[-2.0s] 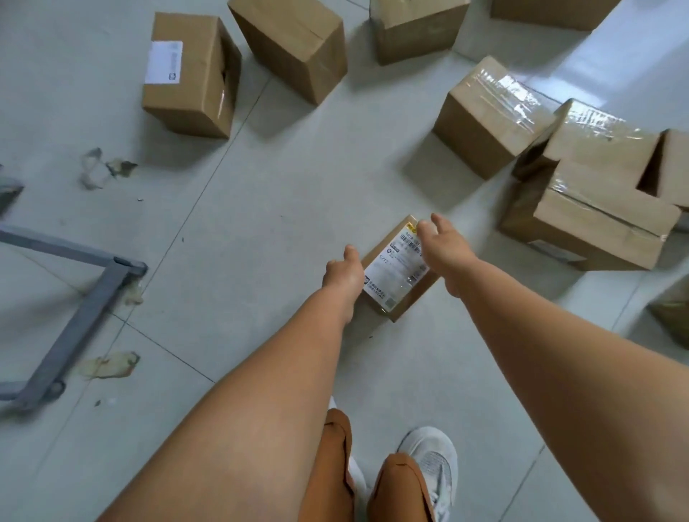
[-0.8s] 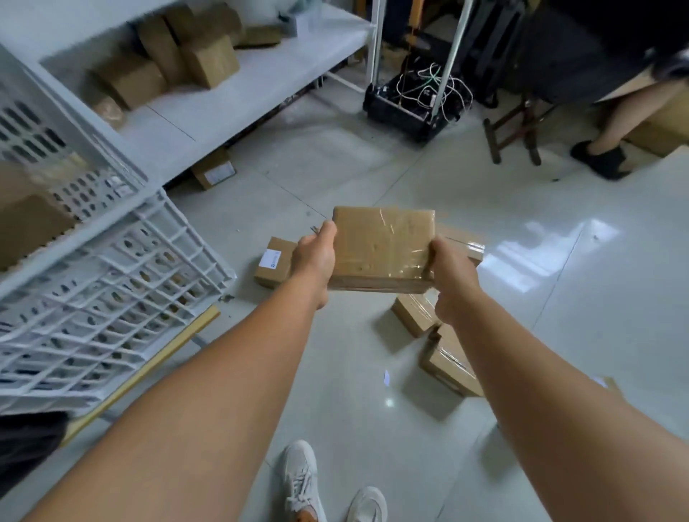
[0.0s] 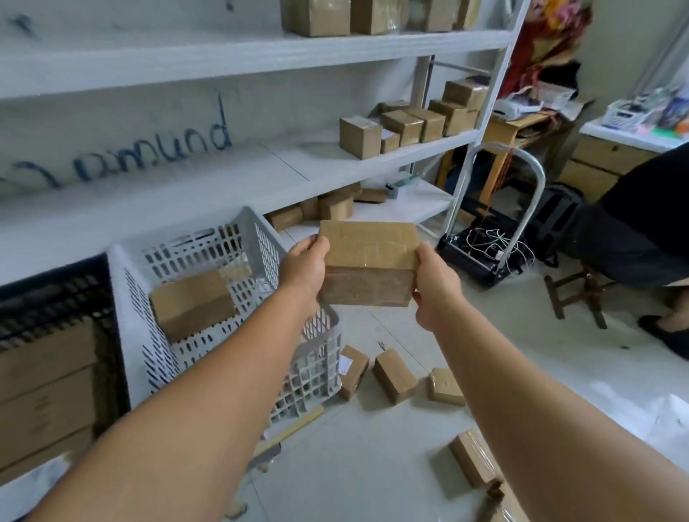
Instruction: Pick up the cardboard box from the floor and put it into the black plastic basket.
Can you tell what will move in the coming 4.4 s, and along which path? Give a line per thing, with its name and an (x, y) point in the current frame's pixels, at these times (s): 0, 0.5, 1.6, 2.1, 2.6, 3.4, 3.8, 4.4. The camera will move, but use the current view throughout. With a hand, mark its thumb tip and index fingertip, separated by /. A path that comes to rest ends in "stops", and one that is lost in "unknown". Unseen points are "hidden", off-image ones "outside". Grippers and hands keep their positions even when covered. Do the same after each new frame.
small taped cardboard box with shipping label: (368, 263) (242, 272) (223, 332) (208, 343) (205, 334) (210, 339) stops
left hand: (326, 239)/(328, 237) (187, 251)/(185, 255) (202, 336)/(177, 318) (205, 339)/(191, 326) (197, 330)/(180, 312) (326, 272)/(327, 269) (468, 336)/(470, 340) (597, 433)/(600, 446)
right hand: (417, 251)/(407, 261) (241, 242)/(254, 255) (231, 312)/(238, 307) (228, 317)/(226, 317) (226, 305)/(231, 311) (370, 280)/(358, 289) (523, 354)/(501, 358) (687, 494)/(671, 499)

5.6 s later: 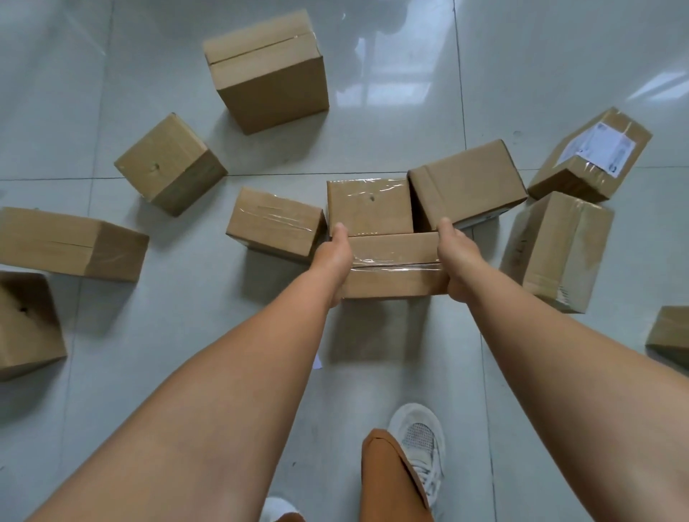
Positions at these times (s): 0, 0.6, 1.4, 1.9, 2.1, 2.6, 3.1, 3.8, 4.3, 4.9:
cardboard box marked 2614: (393, 266) (440, 124) hidden hidden hidden hidden hidden hidden hidden hidden
left hand: (339, 225)/(344, 244) outside/(287, 77) unknown
right hand: (443, 221)/(439, 235) outside/(658, 26) unknown

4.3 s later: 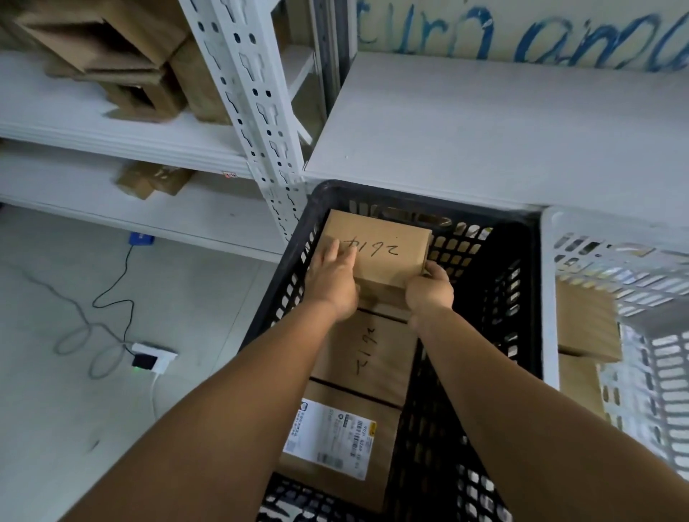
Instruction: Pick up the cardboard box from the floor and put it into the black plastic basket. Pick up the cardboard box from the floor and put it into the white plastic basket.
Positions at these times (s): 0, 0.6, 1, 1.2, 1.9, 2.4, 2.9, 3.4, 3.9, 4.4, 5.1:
left hand: (349, 282)/(350, 239) (404, 307)/(387, 262) outside/(615, 419) outside outside outside outside outside/(687, 518) outside outside unknown
right hand: (413, 285)/(425, 261) (469, 314)/(480, 293) outside outside unknown

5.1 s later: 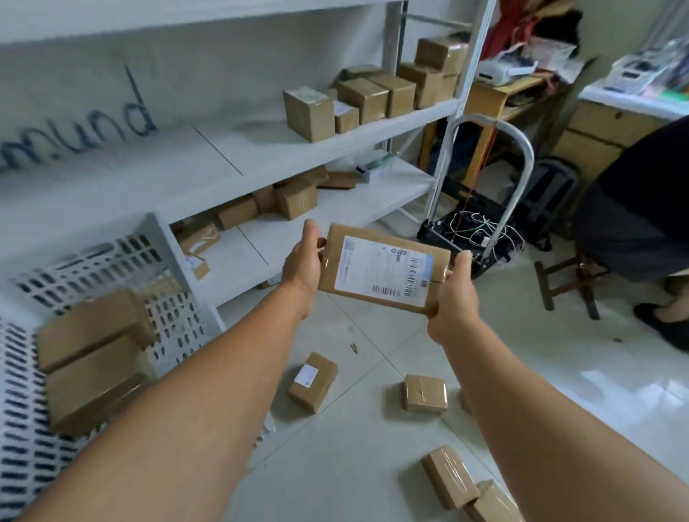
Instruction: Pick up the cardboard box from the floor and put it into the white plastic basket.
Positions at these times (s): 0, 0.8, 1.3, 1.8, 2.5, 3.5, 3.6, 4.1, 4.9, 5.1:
cardboard box marked 2616: (383, 269) (68, 262) outside outside outside outside outside outside hidden hidden
left hand: (313, 221)/(340, 247) outside outside outside outside outside outside (133, 428)/(161, 399) (465, 396)/(455, 397) (504, 372)/(493, 373)
right hand: (458, 250)/(425, 268) (132, 253)/(138, 245) outside outside outside outside outside (209, 448)/(194, 453) (546, 452)/(523, 452) (587, 432)/(560, 431)

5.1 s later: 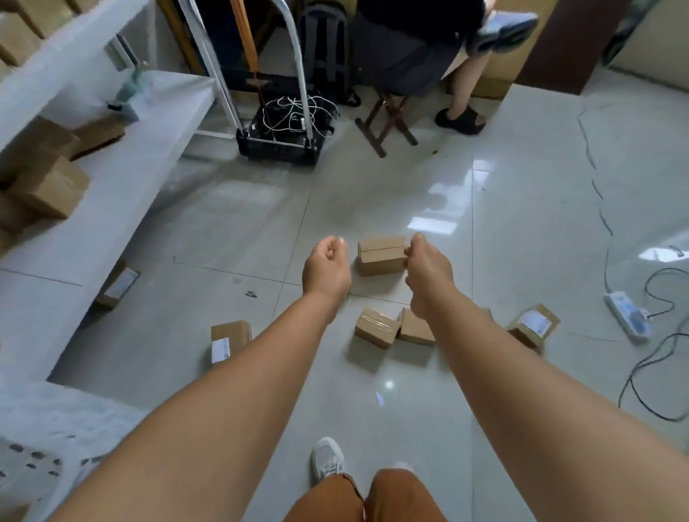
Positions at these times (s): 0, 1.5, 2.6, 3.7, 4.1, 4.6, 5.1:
larger cardboard box with shipping label: (382, 255) (383, 256) (393, 198) (355, 169) (316, 183) outside outside
left hand: (339, 237)/(338, 243) (361, 234)/(355, 239) (367, 185)/(367, 183) (259, 143)/(285, 164) (200, 206)/(196, 176) outside unknown
right hand: (417, 241)/(402, 253) (405, 232)/(405, 238) (433, 172)/(430, 183) (442, 112)/(424, 142) (416, 144)/(398, 132) (82, 277)/(85, 243) outside

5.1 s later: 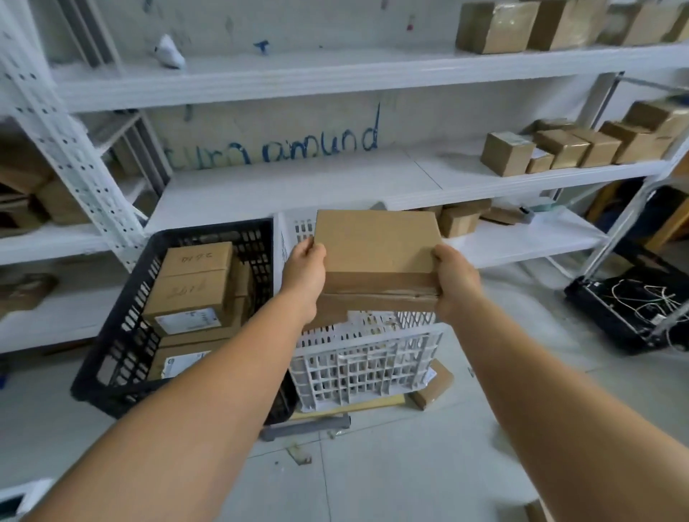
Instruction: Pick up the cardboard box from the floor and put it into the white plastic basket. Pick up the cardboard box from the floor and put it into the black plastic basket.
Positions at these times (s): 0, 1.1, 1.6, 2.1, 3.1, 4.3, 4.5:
larger cardboard box with shipping label: (377, 259) (350, 325) (334, 324) (338, 315) (361, 331) hidden hidden
left hand: (319, 245)/(314, 236) (328, 342)/(319, 326) (331, 349)/(322, 325) (339, 302)/(324, 293) (556, 369)/(546, 376) outside outside
right hand: (432, 252)/(424, 254) (363, 317)/(371, 325) (351, 319)/(352, 329) (366, 298)/(369, 306) (629, 416)/(596, 414) outside outside

